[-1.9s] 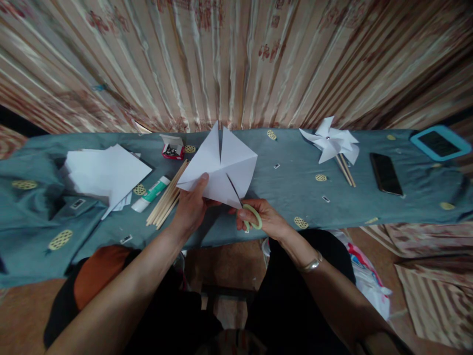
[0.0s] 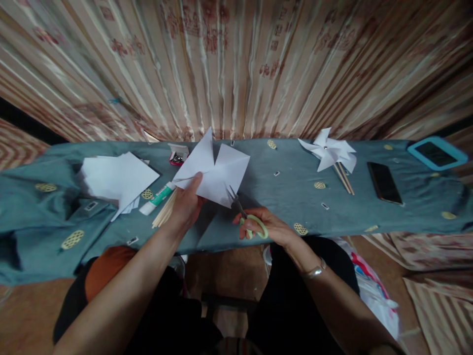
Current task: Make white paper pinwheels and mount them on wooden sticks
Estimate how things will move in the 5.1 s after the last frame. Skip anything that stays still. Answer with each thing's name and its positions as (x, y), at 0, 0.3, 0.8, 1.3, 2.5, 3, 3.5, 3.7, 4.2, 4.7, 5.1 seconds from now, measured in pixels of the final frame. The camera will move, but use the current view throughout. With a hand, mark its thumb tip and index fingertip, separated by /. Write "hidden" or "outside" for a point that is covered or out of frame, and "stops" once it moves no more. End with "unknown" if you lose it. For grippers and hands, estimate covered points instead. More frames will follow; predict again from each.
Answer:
white paper square with diagonal slits: (214, 170) (217, 174) (233, 199) (237, 204) (219, 185) (220, 185) (219, 184) (215, 180) (215, 175) (206, 168) (210, 171)
scissors with light green handles: (243, 213) (283, 184) (276, 188) (271, 191) (251, 189) (253, 191) (254, 194) (249, 202) (248, 210) (235, 230) (229, 226)
left hand: (203, 173)/(200, 166) (205, 176)/(202, 169) (223, 192)/(219, 185) (226, 193)/(225, 192) (223, 198)/(218, 190) unknown
right hand: (243, 222)/(236, 226) (276, 187)/(269, 191) (261, 201)/(264, 190) (256, 204)/(259, 196) (234, 197)/(243, 195) (237, 200)/(245, 199) (238, 198)/(245, 203) (233, 212)/(238, 209) (234, 221)/(236, 216) (228, 252)/(225, 242) (222, 239)/(219, 238)

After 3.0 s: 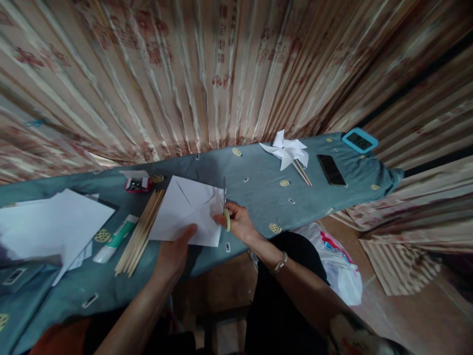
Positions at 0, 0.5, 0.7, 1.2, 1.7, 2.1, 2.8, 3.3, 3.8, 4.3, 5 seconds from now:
white paper square with diagonal slits: (191, 209) (189, 208) (184, 205) (182, 201) (170, 196) (175, 199) (174, 198) (173, 198) stops
scissors with light green handles: (225, 207) (226, 211) (223, 220) (224, 228) (214, 253) (207, 250) stops
right hand: (210, 221)/(219, 216) (210, 220)/(220, 222) (208, 236)/(214, 229) (211, 244)/(213, 236) (209, 282)/(206, 268) (201, 269)/(199, 266) (199, 269)/(199, 265) (198, 270)/(199, 265) (196, 272)/(199, 262) stops

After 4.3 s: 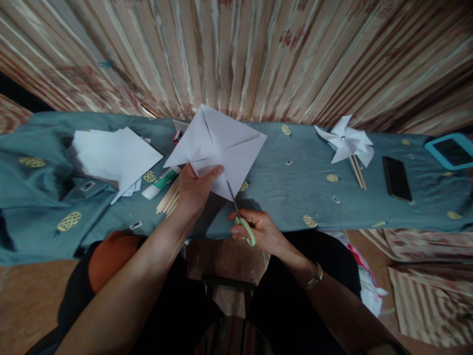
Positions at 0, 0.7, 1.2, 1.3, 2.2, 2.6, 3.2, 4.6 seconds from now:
white paper square with diagonal slits: (217, 152) (216, 152) (217, 154) (219, 154) (228, 163) stops
left hand: (226, 167)/(217, 160) (224, 167)/(216, 161) (223, 170)/(215, 166) (224, 171)/(217, 167) (233, 179)/(225, 178) (232, 178)/(225, 174) stops

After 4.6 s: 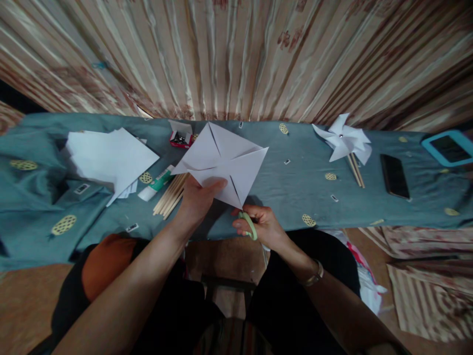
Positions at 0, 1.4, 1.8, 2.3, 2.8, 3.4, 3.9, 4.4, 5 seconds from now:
scissors with light green handles: (242, 209) (245, 210) (245, 210) (245, 210) (244, 210) (244, 210) (244, 210) (245, 210) (254, 213)
right hand: (229, 226)/(233, 221) (230, 224)/(235, 224) (230, 224)/(234, 223) (230, 222)/(233, 222) (230, 222)/(235, 224) (231, 222)/(238, 227) (230, 222)/(235, 226) (230, 222)/(234, 225) (243, 233)/(246, 226)

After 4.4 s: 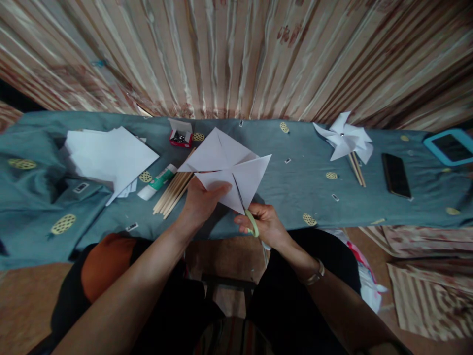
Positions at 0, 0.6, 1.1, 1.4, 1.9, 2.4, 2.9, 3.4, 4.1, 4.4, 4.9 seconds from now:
white paper square with diagonal slits: (228, 169) (223, 162) (237, 174) (248, 184) (246, 186) stops
scissors with light green handles: (245, 209) (254, 212) (291, 183) (293, 176) (297, 170) stops
green and white glue stick: (159, 182) (159, 182) (159, 182) (159, 182) (159, 182) (159, 182) (159, 182) (158, 181) (214, 182) (243, 191) (281, 163)
white glue stick cap: (143, 193) (143, 193) (143, 193) (143, 193) (143, 193) (143, 193) (143, 193) (168, 199) (209, 207) (232, 214) (212, 188)
left hand: (231, 185)/(225, 179) (228, 178)/(222, 166) (240, 189)/(231, 179) (249, 197)/(243, 187) (225, 190)/(214, 164) (242, 209)/(247, 193) (233, 202)/(237, 185) (156, 191)/(152, 178) (217, 195)/(218, 190) (240, 203)/(239, 199) (225, 189)/(221, 186)
right hand: (230, 221)/(234, 224) (243, 232)/(246, 225) (289, 194)/(298, 183) (293, 184)/(306, 171) (297, 178)/(302, 173) (283, 176)/(278, 168) (257, 186)/(253, 176) (251, 184)/(249, 175) (230, 196)/(224, 189) (242, 192)/(233, 191) (280, 161)/(272, 164)

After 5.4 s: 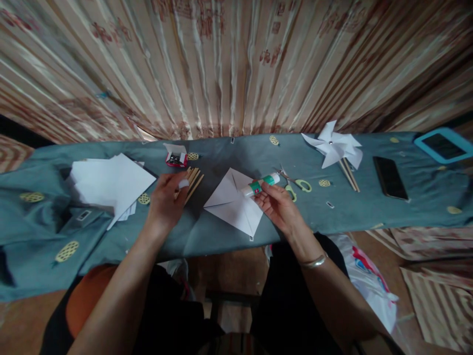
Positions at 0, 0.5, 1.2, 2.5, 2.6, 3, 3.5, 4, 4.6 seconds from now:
green and white glue stick: (262, 184) (261, 187) (261, 187) (249, 184) (247, 184) (244, 186) (242, 189) (243, 192) (247, 192)
white glue stick cap: (183, 184) (202, 197) stops
left hand: (186, 186)/(188, 174) (203, 202)/(206, 192) (238, 217)/(243, 203) (247, 228)/(250, 210) (247, 228)/(250, 210) (246, 227)/(250, 210) (247, 227)/(248, 214) (246, 227)/(248, 214) (246, 227)/(250, 210)
right hand: (261, 183)/(256, 183) (260, 183)/(260, 188) (264, 180)/(260, 187) (239, 190)/(249, 191) (238, 191)/(248, 191) (234, 193)/(245, 193) (233, 196)/(243, 196) (234, 199)/(244, 198) (238, 198)/(248, 199)

